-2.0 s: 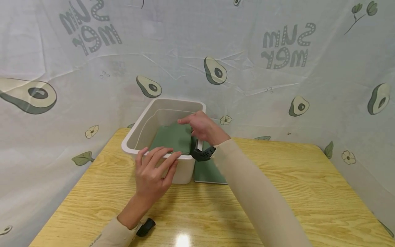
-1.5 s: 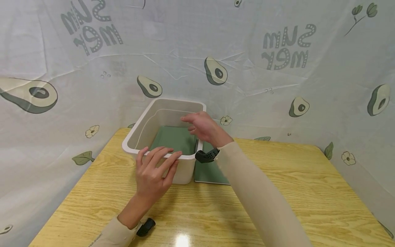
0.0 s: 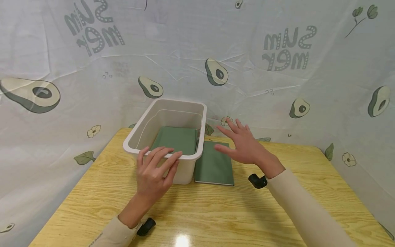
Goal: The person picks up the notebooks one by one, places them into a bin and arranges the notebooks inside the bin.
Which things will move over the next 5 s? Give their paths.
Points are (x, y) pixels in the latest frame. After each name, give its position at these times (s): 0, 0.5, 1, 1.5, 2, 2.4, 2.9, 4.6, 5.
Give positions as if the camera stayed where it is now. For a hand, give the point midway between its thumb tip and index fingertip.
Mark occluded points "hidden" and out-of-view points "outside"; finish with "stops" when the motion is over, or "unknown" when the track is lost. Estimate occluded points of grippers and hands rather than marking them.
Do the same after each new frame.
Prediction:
green notebook: (214, 163) (214, 163) (214, 163) (214, 163) (214, 163) (214, 162) (214, 164) (215, 159) (218, 154)
right hand: (214, 138) (227, 136) (221, 145) (213, 167) (213, 170) (211, 169) (217, 155) (226, 157) (231, 153)

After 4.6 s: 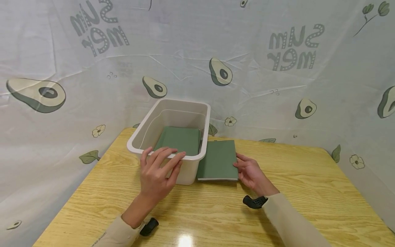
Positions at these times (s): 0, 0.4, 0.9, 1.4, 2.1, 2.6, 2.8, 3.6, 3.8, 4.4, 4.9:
green notebook: (218, 160) (222, 155) (228, 144) (233, 129) (226, 127) (221, 125) (217, 124) (190, 120) (184, 120) (173, 124) (171, 126)
right hand: (230, 157) (235, 153) (243, 142) (248, 129) (241, 125) (237, 123) (233, 122) (202, 113) (196, 112) (183, 116) (179, 118)

